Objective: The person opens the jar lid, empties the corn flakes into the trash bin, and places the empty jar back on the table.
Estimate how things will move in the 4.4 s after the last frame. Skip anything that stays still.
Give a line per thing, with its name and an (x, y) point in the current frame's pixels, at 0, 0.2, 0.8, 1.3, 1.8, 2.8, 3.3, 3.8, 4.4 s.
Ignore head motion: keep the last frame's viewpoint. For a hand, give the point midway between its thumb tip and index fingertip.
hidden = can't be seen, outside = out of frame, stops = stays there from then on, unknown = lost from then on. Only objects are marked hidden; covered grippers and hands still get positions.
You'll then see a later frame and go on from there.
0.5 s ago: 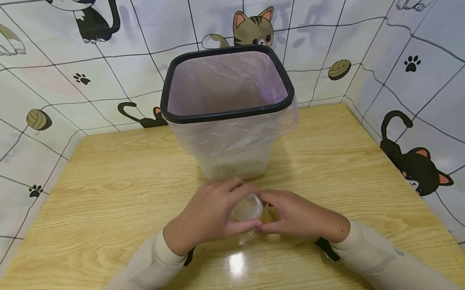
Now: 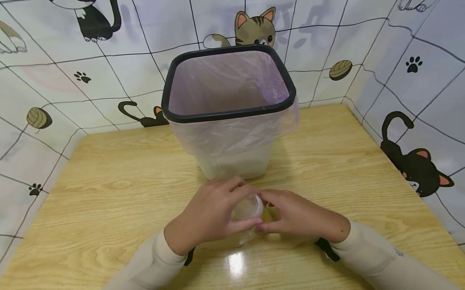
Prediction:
small clear jar of corn flakes: (258, 216) (259, 215) (258, 215) (257, 210) (262, 208) (264, 203) stops
round translucent jar lid: (248, 207) (249, 207) (247, 203) (242, 197) (240, 197) (239, 204) (237, 207) stops
left hand: (263, 207) (264, 208) (260, 202) (256, 191) (252, 191) (244, 205) (249, 204) (245, 206) (238, 210)
right hand: (253, 212) (253, 211) (254, 214) (256, 213) (261, 210) (263, 208) stops

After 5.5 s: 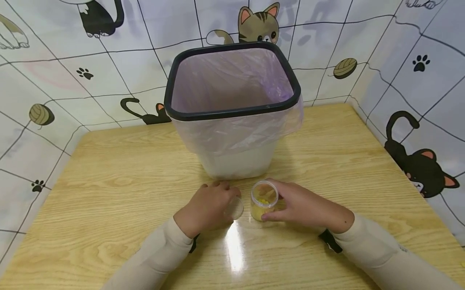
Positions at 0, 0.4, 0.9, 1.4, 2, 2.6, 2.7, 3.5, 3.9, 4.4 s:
left hand: (237, 208) (238, 209) (246, 192) (240, 176) (225, 165) (207, 155) (203, 154) (177, 133) (175, 119) (181, 103)

